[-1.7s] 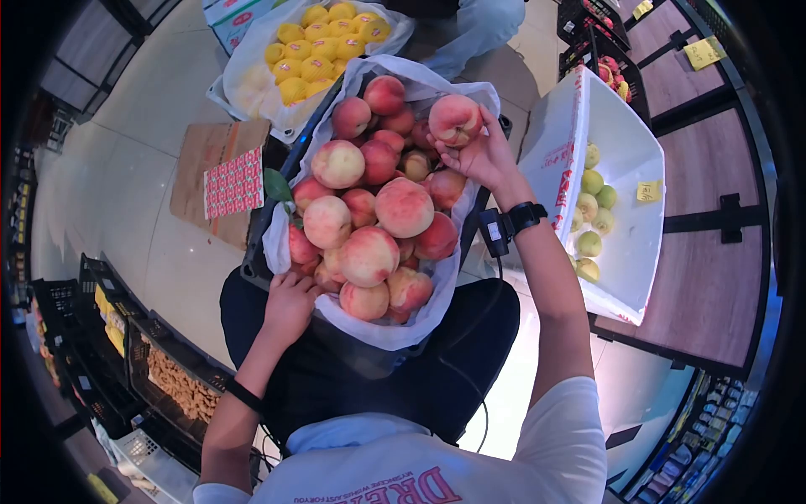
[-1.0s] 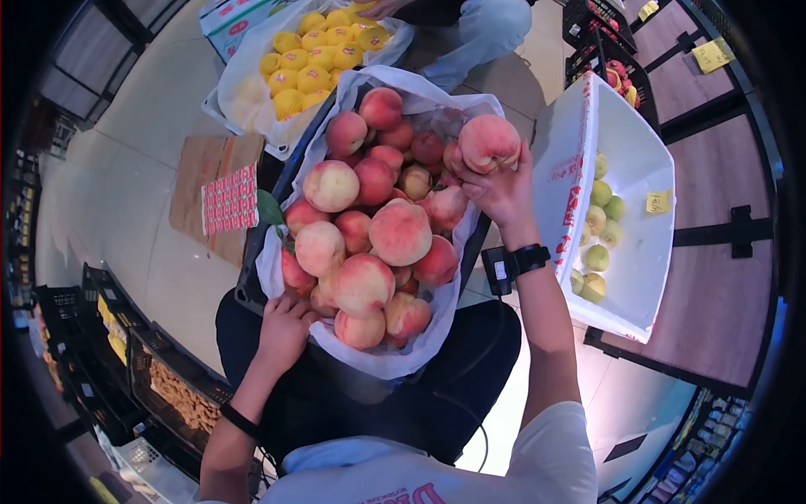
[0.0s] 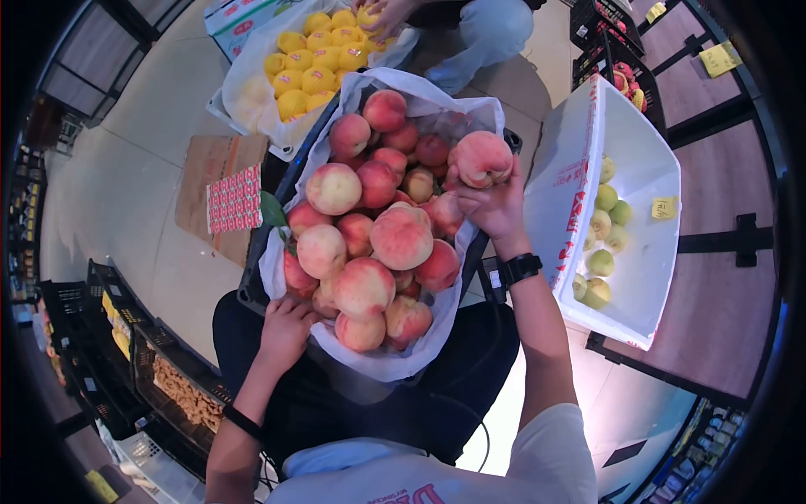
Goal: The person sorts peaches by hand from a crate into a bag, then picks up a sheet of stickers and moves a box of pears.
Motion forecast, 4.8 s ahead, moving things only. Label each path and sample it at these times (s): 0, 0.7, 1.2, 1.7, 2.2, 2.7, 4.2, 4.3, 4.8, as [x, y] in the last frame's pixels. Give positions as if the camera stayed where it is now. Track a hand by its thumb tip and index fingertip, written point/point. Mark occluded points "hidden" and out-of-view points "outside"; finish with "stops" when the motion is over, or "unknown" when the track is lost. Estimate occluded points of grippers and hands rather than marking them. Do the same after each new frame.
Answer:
large pink and cream peach: [402, 237] [402, 237] [402, 237] [395, 236] [418, 140] [405, 140] stops
red and white sticker sheet: [234, 200] [234, 200] [234, 200] [234, 200] [234, 200] [234, 200] [234, 200] [234, 200] [219, 208]
left hand: [302, 330]/[319, 319] [304, 329]/[313, 318] [306, 328]/[311, 319] [304, 337]/[311, 319] [295, 349]/[295, 327] [260, 370]/[249, 344] [189, 352]/[186, 344] [191, 354]/[187, 346] [192, 365]/[190, 359]
right hand: [514, 155]/[462, 154] [408, 186]/[431, 152] [402, 183]/[414, 153] [372, 276]/[380, 212] [393, 161]/[423, 114] [379, 156]/[391, 116] [193, 215]/[209, 207] [195, 211]/[205, 206] [231, 216]/[238, 213]

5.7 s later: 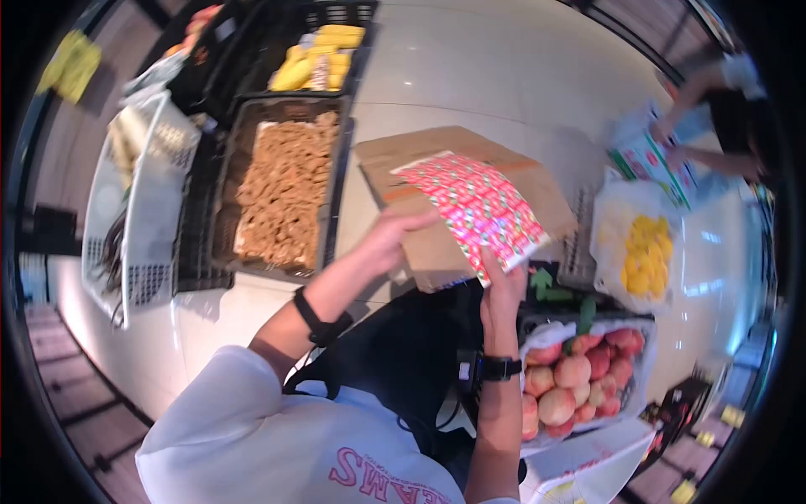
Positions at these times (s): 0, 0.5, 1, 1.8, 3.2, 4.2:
red and white sticker sheet: [476, 208] [447, 186] [385, 183] [291, 227] [293, 218] [293, 218]
flat brown cardboard: [463, 199] [439, 154] [391, 148] [308, 184] [312, 177] [312, 177]
left hand: [430, 206]/[437, 199] [413, 222]/[412, 191] [363, 206]/[356, 179] [263, 233]/[257, 225] [482, 335]/[479, 326] outside/[247, 503]
right hand: [491, 248]/[496, 236] [443, 260]/[433, 262] [368, 261]/[364, 266] [521, 306]/[509, 295] [572, 441]/[572, 438] outside

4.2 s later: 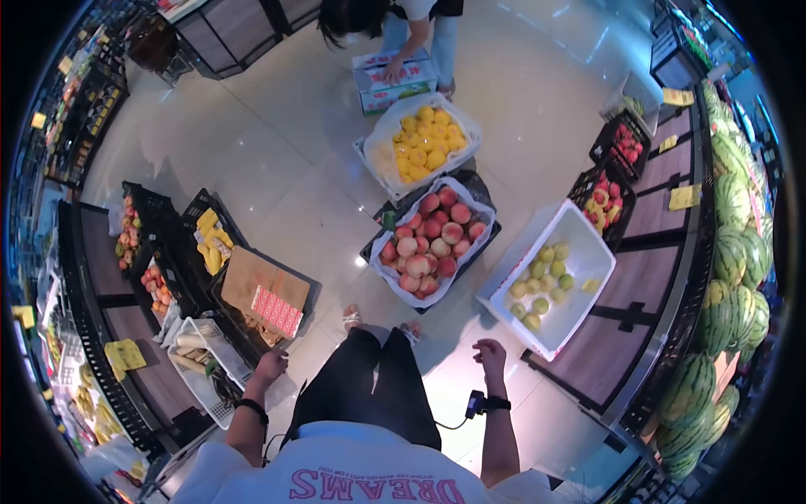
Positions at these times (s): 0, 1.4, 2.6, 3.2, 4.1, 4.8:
left hand: [286, 362]/[287, 357] [276, 328]/[279, 325] [280, 332]/[282, 334] [279, 339]/[282, 335] [274, 338]/[277, 335] [258, 321]/[261, 318]
right hand: [480, 346]/[478, 341] [487, 423]/[486, 420] [475, 367]/[465, 372] [477, 384]/[468, 392] [471, 408]/[475, 402] [471, 379]/[473, 376]

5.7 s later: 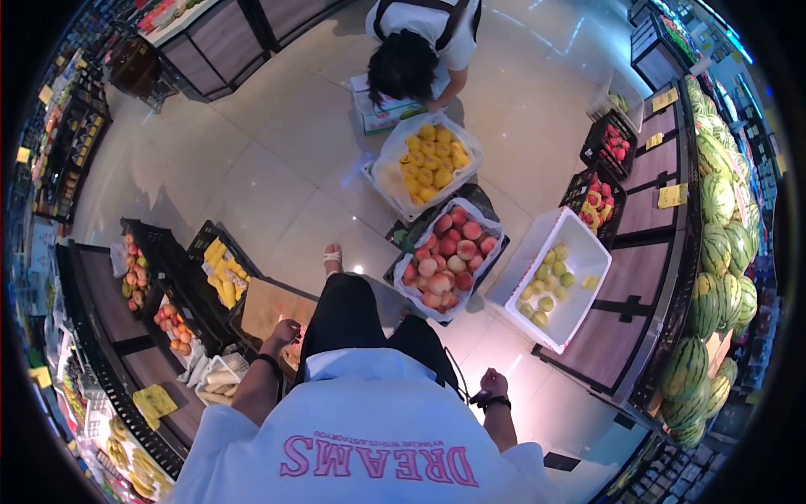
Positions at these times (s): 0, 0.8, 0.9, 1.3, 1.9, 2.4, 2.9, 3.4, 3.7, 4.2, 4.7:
left hand: [299, 328]/[301, 326] [249, 262]/[252, 263] [249, 264]/[251, 265] [247, 236]/[250, 235] [247, 246]/[250, 248] [246, 243]/[250, 242] [248, 245]/[250, 243] [233, 230]/[237, 227] [169, 186]/[172, 184] [207, 79]/[210, 75] [288, 119]/[294, 120]
right hand: [491, 370]/[492, 367] [419, 286]/[421, 290] [423, 288]/[422, 291] [440, 278]/[437, 281] [440, 284]/[438, 283] [438, 281]/[437, 279] [434, 285]/[432, 285] [441, 289]/[439, 287] [478, 332]/[476, 331] [472, 305]/[473, 303] [358, 227]/[361, 227]

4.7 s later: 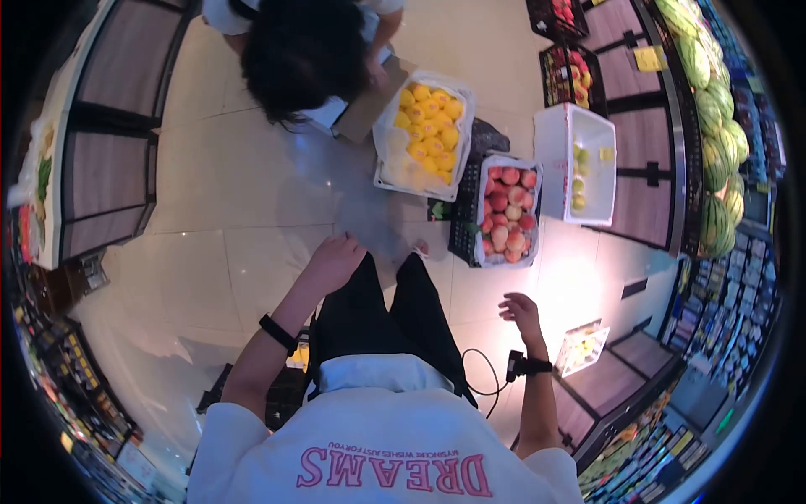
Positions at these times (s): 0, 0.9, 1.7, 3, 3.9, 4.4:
cardboard box of green pears: [349, 88] [349, 88] [349, 88] [349, 88] [325, 99] [308, 140]
thin white fruit cover sheet: [401, 161] [401, 161] [395, 155] [384, 161] [385, 144] [385, 144]
left hand: [350, 260]/[357, 254] [401, 269]/[401, 266] [377, 221]/[380, 217] [338, 192]/[340, 188] [308, 171]/[309, 167] [302, 176]/[302, 179]
right hand: [510, 302]/[506, 295] [462, 237]/[459, 231] [415, 178]/[427, 169] [386, 181]/[389, 179] [354, 132]/[356, 127] [345, 172]/[344, 172]

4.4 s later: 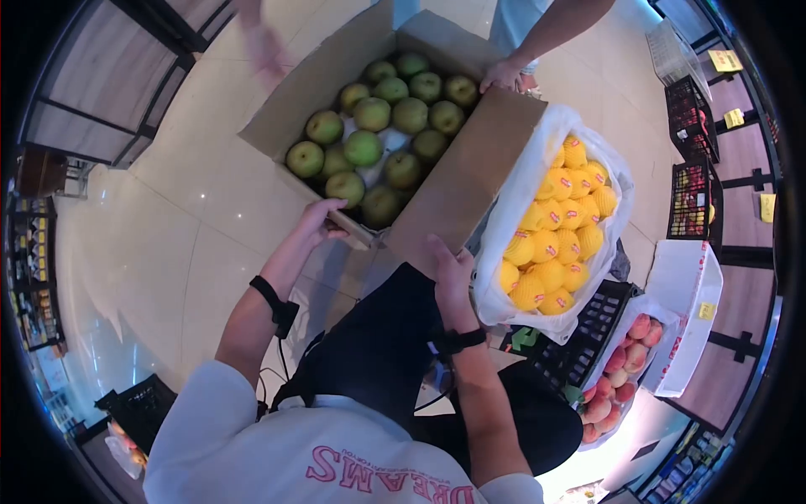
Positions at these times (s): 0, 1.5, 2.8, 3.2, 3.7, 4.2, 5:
cardboard box of green pears: [384, 136] [350, 142] hidden hidden hidden hidden outside
left hand: [343, 202]/[340, 206] [283, 266]/[281, 265] unknown
right hand: [435, 237]/[431, 233] [407, 255]/[413, 254] unknown

